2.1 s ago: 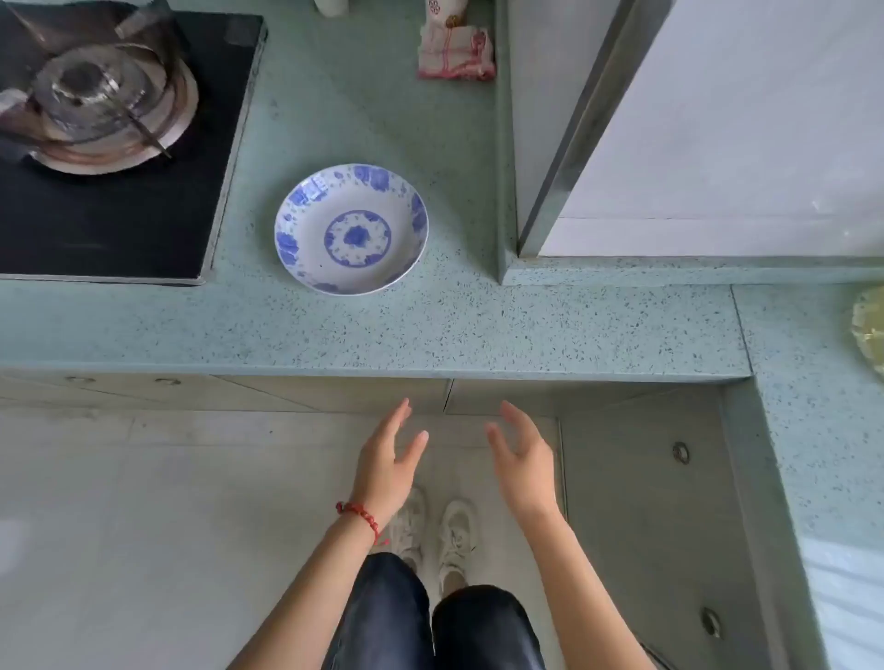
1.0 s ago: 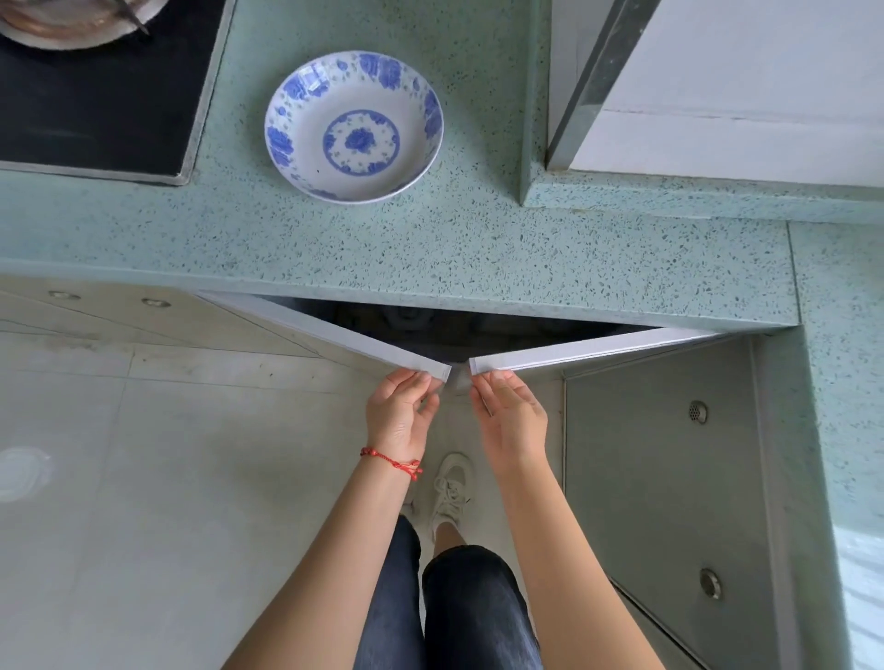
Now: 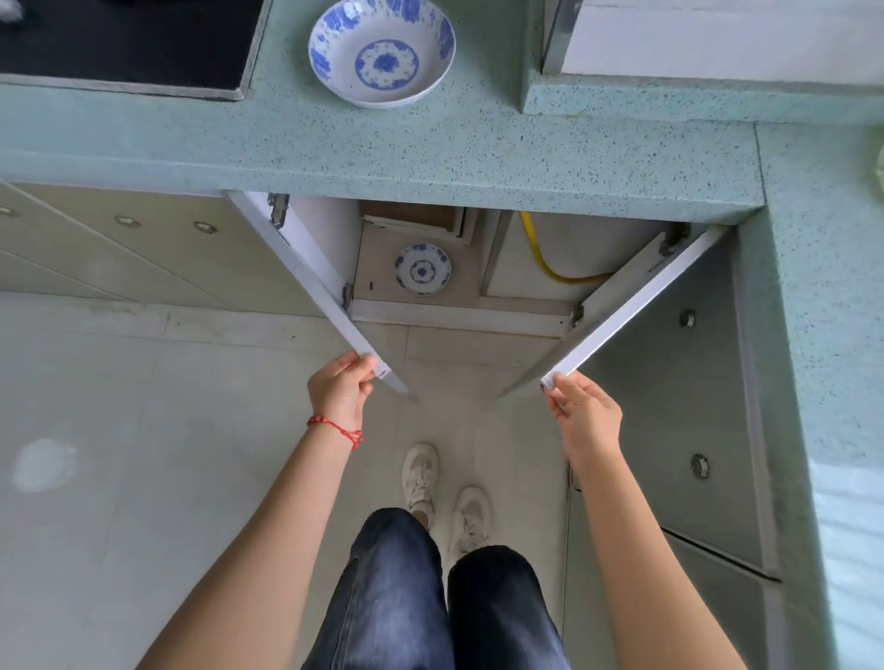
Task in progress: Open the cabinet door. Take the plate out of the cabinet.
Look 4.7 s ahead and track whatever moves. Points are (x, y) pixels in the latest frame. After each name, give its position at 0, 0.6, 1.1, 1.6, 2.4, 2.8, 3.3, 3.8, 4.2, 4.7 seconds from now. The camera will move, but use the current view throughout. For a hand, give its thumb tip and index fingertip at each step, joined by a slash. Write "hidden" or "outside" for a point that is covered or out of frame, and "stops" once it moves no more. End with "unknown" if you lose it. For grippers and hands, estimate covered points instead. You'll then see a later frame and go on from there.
grey-green cabinet door with silver frame: (320, 297) (307, 320) (292, 323) (257, 337) stops
grey-green cabinet door with silver frame: (622, 318) (637, 365) (672, 388) stops
blue and white floral plate: (423, 269) (423, 269) (423, 269) (423, 269) (423, 269) (423, 269) (423, 269) (422, 273) (423, 278) (415, 308)
left hand: (374, 360)/(370, 355) (303, 407)/(297, 389) (212, 451)/(207, 424) (350, 446)/(338, 415) (392, 342)/(382, 323) (398, 305)/(391, 289) (393, 272)/(387, 259) (394, 272)/(397, 271) (394, 279)/(399, 271) (383, 314)/(384, 303)
right hand: (551, 376)/(556, 375) (623, 434)/(625, 427) (621, 483)/(630, 475) (506, 433)/(524, 412) (463, 337)/(474, 321) (451, 300)/(459, 286) (446, 280)/(452, 270) (446, 272)/(448, 271) (449, 278)/(449, 276) (446, 309)/(444, 308)

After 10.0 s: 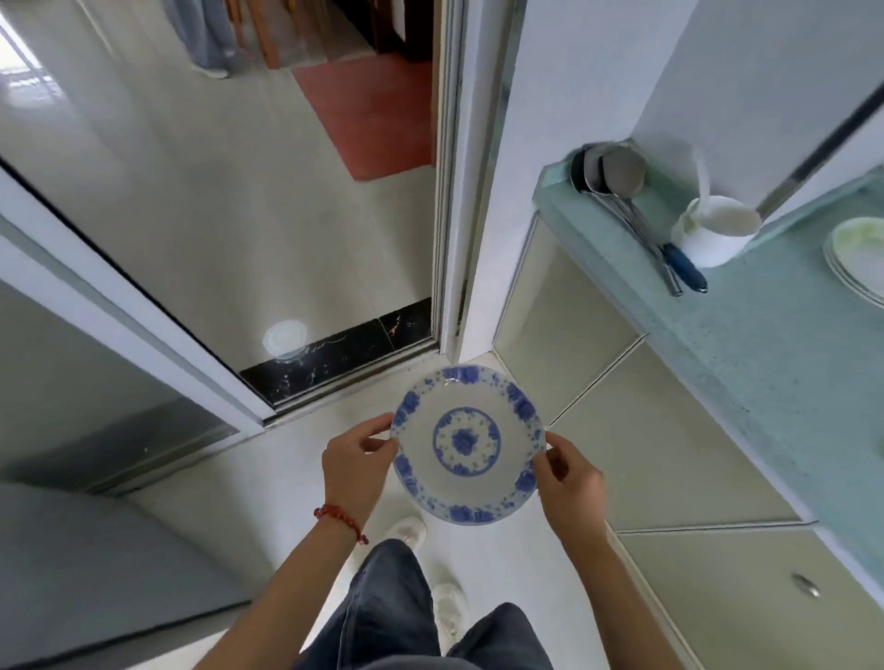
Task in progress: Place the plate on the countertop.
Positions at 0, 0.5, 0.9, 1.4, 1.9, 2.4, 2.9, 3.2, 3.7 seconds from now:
blue and white floral plate: (467, 443) (543, 434) (622, 471) (765, 436) (810, 383) (821, 355) (831, 346) (840, 340) (850, 335)
left hand: (397, 433)/(394, 412) (488, 389)/(501, 371) (572, 408)/(590, 396) (702, 382)/(721, 369) (756, 334)/(769, 325) (774, 312)/(781, 304) (782, 307)/(789, 299) (793, 301)/(797, 293) (800, 303)/(795, 292)
right hand: (537, 448)/(527, 435) (602, 489)/(601, 468) (674, 553)/(673, 524) (835, 509)/(834, 484) (874, 441)/(874, 427) (878, 402)/(883, 398) outside outside outside

